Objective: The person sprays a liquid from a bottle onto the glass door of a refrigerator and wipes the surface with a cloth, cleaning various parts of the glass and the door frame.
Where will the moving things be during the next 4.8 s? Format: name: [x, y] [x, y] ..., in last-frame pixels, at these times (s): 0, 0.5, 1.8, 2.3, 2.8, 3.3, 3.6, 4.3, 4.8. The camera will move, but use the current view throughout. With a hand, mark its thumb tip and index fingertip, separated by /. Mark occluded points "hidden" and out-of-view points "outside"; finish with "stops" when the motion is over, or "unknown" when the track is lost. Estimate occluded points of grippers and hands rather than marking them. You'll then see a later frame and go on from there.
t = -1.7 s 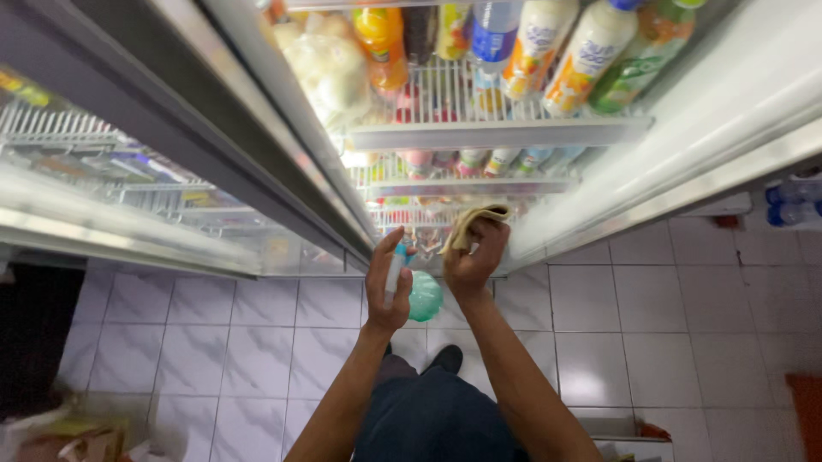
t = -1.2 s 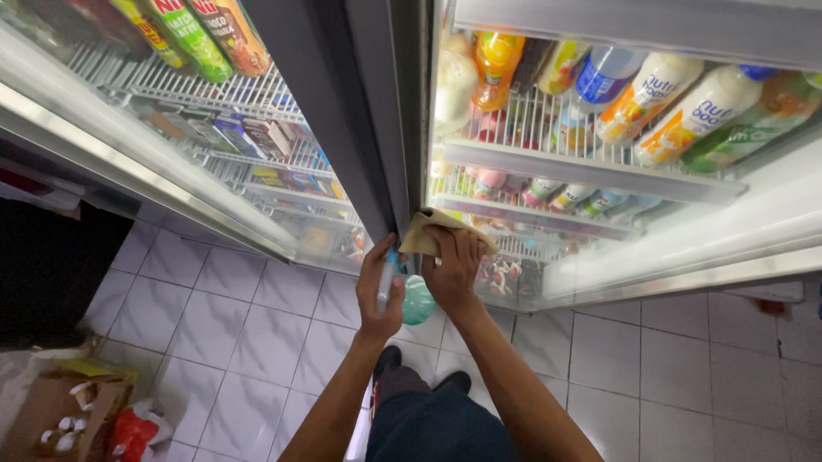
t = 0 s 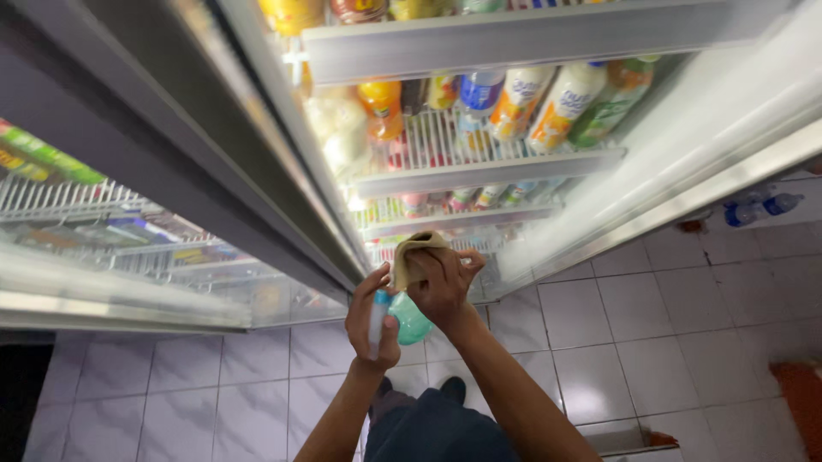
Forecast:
teal spray bottle: [405, 317] [536, 327] [386, 361] [464, 355] [434, 355] [413, 343] [448, 356] [458, 371] [438, 375]
yellow cloth: [419, 253] [654, 241] [403, 277] [573, 267] [529, 276] [430, 289] [542, 291] [572, 317] [498, 316]
left hand: [390, 314]/[391, 282] [536, 306]/[537, 287] [372, 336]/[371, 312] [465, 329]/[467, 308] [425, 334]/[428, 322] [403, 325]/[404, 305] [456, 330]/[462, 321] [479, 355]/[480, 348] [454, 361]/[455, 351]
right hand: [410, 262]/[416, 253] [637, 240]/[657, 232] [400, 285]/[397, 276] [561, 270]/[577, 260] [514, 277]/[532, 270] [419, 296]/[416, 290] [533, 290]/[543, 289] [559, 316]/[583, 311] [491, 317]/[496, 315]

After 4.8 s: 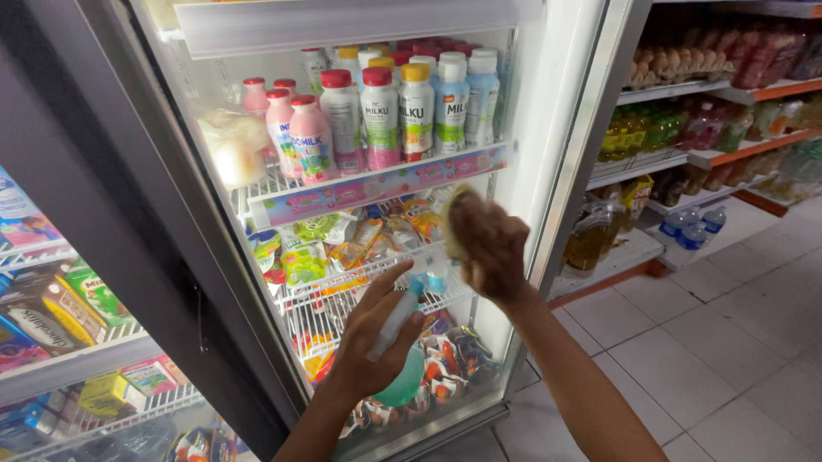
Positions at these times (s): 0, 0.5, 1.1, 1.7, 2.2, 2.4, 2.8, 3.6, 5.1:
teal spray bottle: [403, 366] [332, 396] [277, 433] [411, 383] [364, 408] [319, 431] [274, 456] [406, 378] [318, 446]
yellow cloth: [465, 221] [411, 194] [273, 255] [566, 196] [405, 239] [295, 295] [280, 302] [439, 193] [346, 274]
left hand: [420, 315]/[418, 301] [329, 352]/[334, 333] [277, 380]/[283, 356] [437, 333]/[436, 318] [357, 371]/[362, 353] [296, 411]/[303, 380] [252, 419]/[259, 388] [425, 323]/[423, 310] [315, 407]/[312, 387]
right hand: [457, 240]/[458, 211] [376, 220]/[405, 169] [263, 291]/[225, 256] [538, 208]/[570, 175] [375, 271]/[395, 231] [279, 317]/[271, 279] [264, 321]/[233, 295] [426, 221]/[434, 182] [329, 298]/[322, 267]

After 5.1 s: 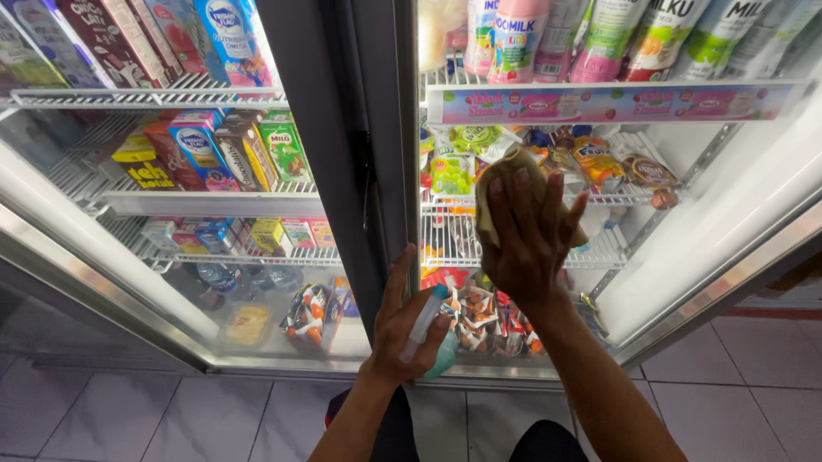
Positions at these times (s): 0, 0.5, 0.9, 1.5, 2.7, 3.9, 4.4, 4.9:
teal spray bottle: [437, 349] [490, 328] [551, 341] [552, 341] [416, 365] [516, 356] [555, 365] [552, 362]
yellow cloth: [516, 195] [513, 222] [787, 246] [781, 265] [477, 249] [583, 276] [622, 278] [684, 301]
left hand: [444, 315]/[443, 295] [510, 315]/[505, 289] [578, 315]/[573, 295] [573, 314]/[571, 292] [407, 338]/[415, 326] [526, 330]/[528, 320] [573, 337]/[581, 320] [572, 337]/[576, 321]
right hand: [487, 215]/[495, 179] [514, 235]/[511, 207] [751, 241]/outside [742, 266]/[803, 252] [453, 274]/[455, 246] [561, 286]/[576, 257] [609, 295]/[624, 268] [657, 300]/[698, 291]

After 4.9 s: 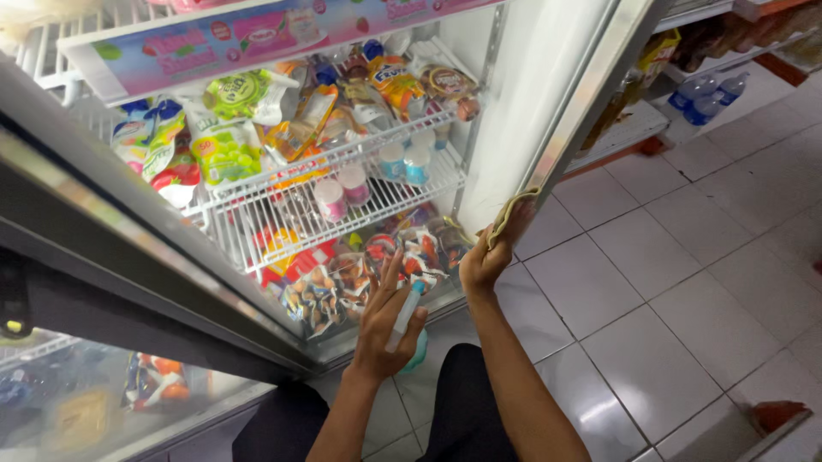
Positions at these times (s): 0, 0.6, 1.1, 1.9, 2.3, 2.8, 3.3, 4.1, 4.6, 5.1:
teal spray bottle: [411, 343] [295, 399] [279, 415] [260, 428] [263, 415] [325, 379] [402, 355] [376, 374] [350, 391] [312, 409]
yellow cloth: [512, 216] [301, 303] [295, 333] [298, 297] [278, 289] [330, 257] [512, 195] [472, 221] [462, 225] [381, 251]
left hand: [421, 308]/[422, 286] [272, 393]/[278, 367] [258, 395]/[269, 382] [243, 406]/[265, 375] [224, 405]/[251, 371] [314, 357]/[326, 332] [409, 323]/[411, 312] [377, 336]/[384, 325] [347, 353]/[355, 341] [298, 379]/[314, 361]
right hand: [491, 224]/[520, 202] [299, 328]/[271, 303] [306, 354]/[281, 344] [312, 288]/[328, 283] [249, 321]/[241, 297] [331, 274]/[316, 263] [502, 213]/[519, 184] [465, 241]/[474, 212] [439, 246]/[459, 219] [343, 285]/[364, 256]

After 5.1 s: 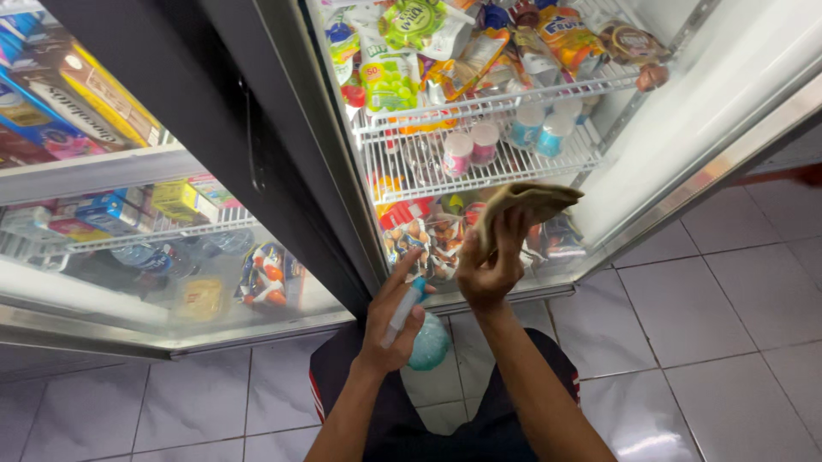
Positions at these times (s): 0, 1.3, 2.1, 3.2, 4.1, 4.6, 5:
teal spray bottle: [423, 335] [470, 326] [288, 416] hidden hidden hidden hidden
yellow cloth: [521, 209] [618, 227] [323, 307] hidden hidden hidden hidden
left hand: [422, 303]/[430, 294] [475, 300]/[477, 291] [260, 371]/[287, 336] unknown
right hand: [472, 232]/[502, 210] [588, 250]/[614, 228] [359, 329]/[342, 306] unknown

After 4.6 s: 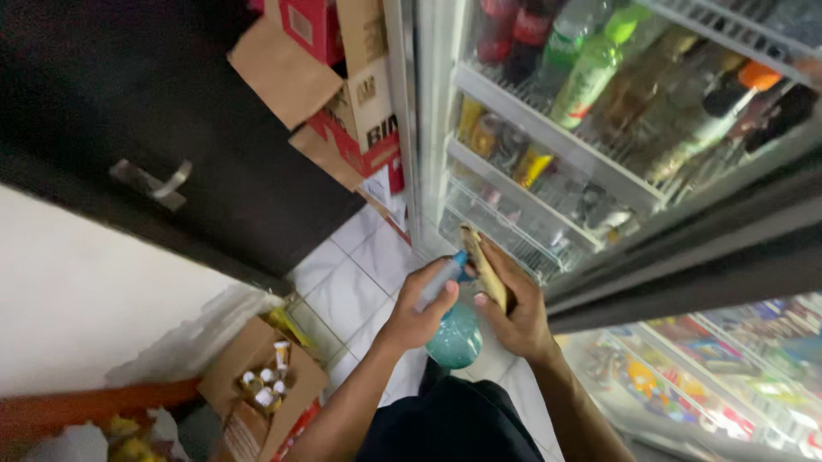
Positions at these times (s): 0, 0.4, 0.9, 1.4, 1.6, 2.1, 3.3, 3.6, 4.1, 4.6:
teal spray bottle: [453, 329] [425, 192] [407, 90] [435, 46] [480, 47] [579, 78] [805, 187] [740, 158] [587, 84] [482, 55]
yellow cloth: [485, 268] [534, 156] [524, 54] outside outside outside outside outside outside outside
left hand: [455, 277]/[464, 260] [422, 143]/[441, 142] [421, 25]/[442, 40] outside outside [651, 25]/[663, 6] outside outside [665, 39]/[677, 30] outside/[542, 6]
right hand: [478, 293]/[486, 240] [516, 167]/[542, 138] [495, 79]/[535, 33] outside outside outside outside outside outside outside

